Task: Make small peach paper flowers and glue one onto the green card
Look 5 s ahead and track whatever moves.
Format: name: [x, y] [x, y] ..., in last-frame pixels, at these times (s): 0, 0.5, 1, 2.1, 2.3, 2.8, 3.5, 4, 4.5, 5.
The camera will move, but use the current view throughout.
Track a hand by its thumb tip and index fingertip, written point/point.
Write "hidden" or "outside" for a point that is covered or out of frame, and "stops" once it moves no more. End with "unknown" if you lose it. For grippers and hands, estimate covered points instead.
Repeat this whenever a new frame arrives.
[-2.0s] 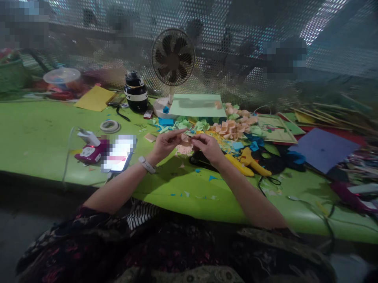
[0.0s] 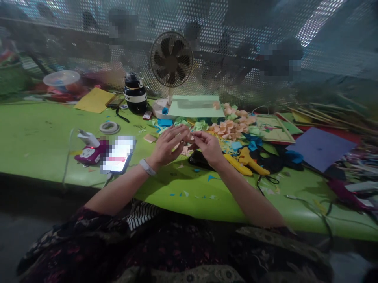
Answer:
peach paper flower: [189, 138] [186, 137] [186, 138] [187, 145] [187, 145] [186, 146] [190, 146] [188, 140] stops
left hand: [183, 144]/[191, 132] [176, 132]/[178, 126] [178, 133]/[183, 128] [180, 142]/[187, 139] [180, 143]/[186, 140] [181, 143]/[184, 141] [185, 149]/[192, 139] [180, 140]/[185, 137] stops
right hand: [190, 136]/[190, 136] [189, 138]/[189, 137] [190, 140]/[189, 138] [191, 142]/[188, 143] [191, 143]/[188, 144] [189, 144]/[186, 144] [188, 140]/[189, 143] [198, 137]/[193, 136] [195, 138]/[192, 137] [194, 143]/[188, 139]

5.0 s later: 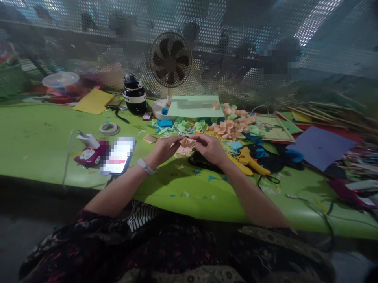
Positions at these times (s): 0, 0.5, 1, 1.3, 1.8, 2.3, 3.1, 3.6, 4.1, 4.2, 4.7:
left hand: [179, 142]/[185, 138] [179, 142]/[185, 138] [181, 144]/[186, 139] [181, 144]/[186, 138] [183, 148]/[190, 134] [197, 164]/[188, 133] [198, 169]/[195, 143] [195, 166]/[195, 140] [192, 159]/[195, 137] [189, 152]/[191, 131] [183, 142]/[185, 125]
right hand: [194, 143]/[188, 140] [193, 141]/[186, 137] [193, 144]/[185, 140] [194, 143]/[186, 139] [189, 146]/[182, 135] [177, 169]/[187, 128] [170, 178]/[184, 134] [169, 176]/[182, 135] [172, 167]/[186, 130] [178, 156]/[185, 127] [189, 141]/[188, 127]

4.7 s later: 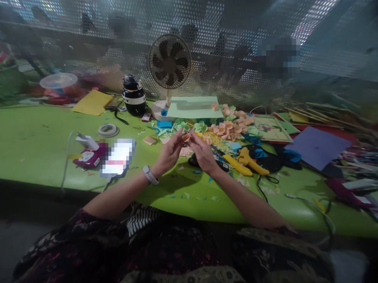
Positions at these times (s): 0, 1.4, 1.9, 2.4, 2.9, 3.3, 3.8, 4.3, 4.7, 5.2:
left hand: [183, 143]/[185, 126] [184, 144]/[187, 135] [183, 143]/[187, 139] [182, 141]/[183, 138] stops
right hand: [189, 142]/[188, 128] [190, 142]/[188, 141] [188, 147]/[185, 145] [190, 145]/[187, 137] [191, 144]/[189, 136] [192, 143]/[190, 138] [193, 142]/[191, 140] [193, 142]/[191, 136] stops

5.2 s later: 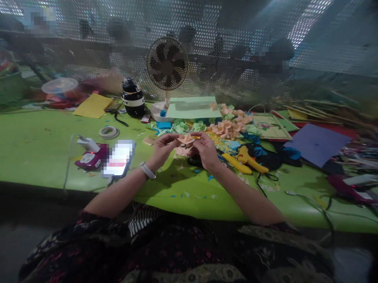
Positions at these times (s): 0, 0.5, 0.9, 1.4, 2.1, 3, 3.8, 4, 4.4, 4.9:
peach paper flower: [186, 140] [185, 142] [184, 139] [185, 139] [185, 139] [179, 142] [179, 147] stops
left hand: [182, 140]/[179, 137] [182, 141]/[179, 139] [183, 140]/[181, 140] [182, 140]/[179, 144] [182, 140]/[177, 145] [179, 139]/[174, 144] [174, 144]/[173, 147] [173, 147]/[171, 151] [172, 146]/[169, 151] [164, 130]/[163, 134]
right hand: [190, 143]/[190, 135] [191, 142]/[188, 139] [189, 140]/[189, 137] [187, 142]/[189, 143] [189, 141]/[188, 142] [201, 129]/[201, 131] [204, 134]/[203, 136] [204, 134]/[203, 136] [207, 132]/[206, 134] [214, 127]/[213, 129]

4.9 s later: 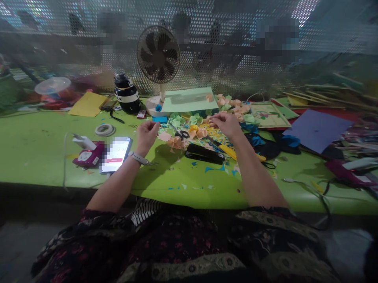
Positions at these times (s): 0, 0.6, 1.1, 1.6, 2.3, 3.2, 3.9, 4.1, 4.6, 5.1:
folded peach paper square: [145, 136] [145, 136] [145, 136] [145, 136] [148, 136] hidden [147, 125] [153, 120] [164, 122] [177, 126]
black-handled scissors: [180, 132] [180, 132] [180, 132] [180, 132] [180, 132] [180, 132] [176, 133] [175, 133] [180, 128] [193, 114]
left hand: [159, 124]/[159, 128] [136, 115]/[137, 107] [154, 129]/[153, 124] unknown
right hand: [210, 119]/[209, 121] [215, 115]/[215, 117] [211, 117]/[212, 120] [214, 116]/[214, 117] [216, 128]/[219, 130] [189, 133]/[193, 135] [178, 138]/[181, 136] [178, 141]/[181, 137] [183, 134]/[188, 131] [187, 125]/[195, 119]

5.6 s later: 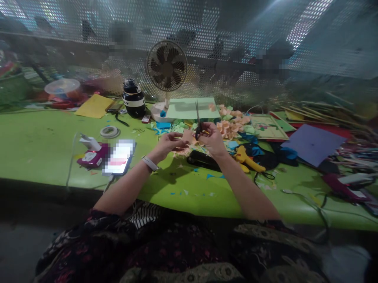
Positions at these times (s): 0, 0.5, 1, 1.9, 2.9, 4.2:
folded peach paper square: [188, 137] [179, 130] [174, 125] stops
black-handled scissors: [198, 123] [200, 122] [192, 140] stops
left hand: [189, 142]/[184, 137] [186, 135]/[180, 136] [183, 129]/[179, 129] [186, 131]/[183, 135] [187, 132]/[183, 135] [182, 125]/[178, 132]
right hand: [191, 131]/[200, 126] [193, 132]/[200, 129] [189, 149]/[195, 149] [189, 152]/[196, 151] stops

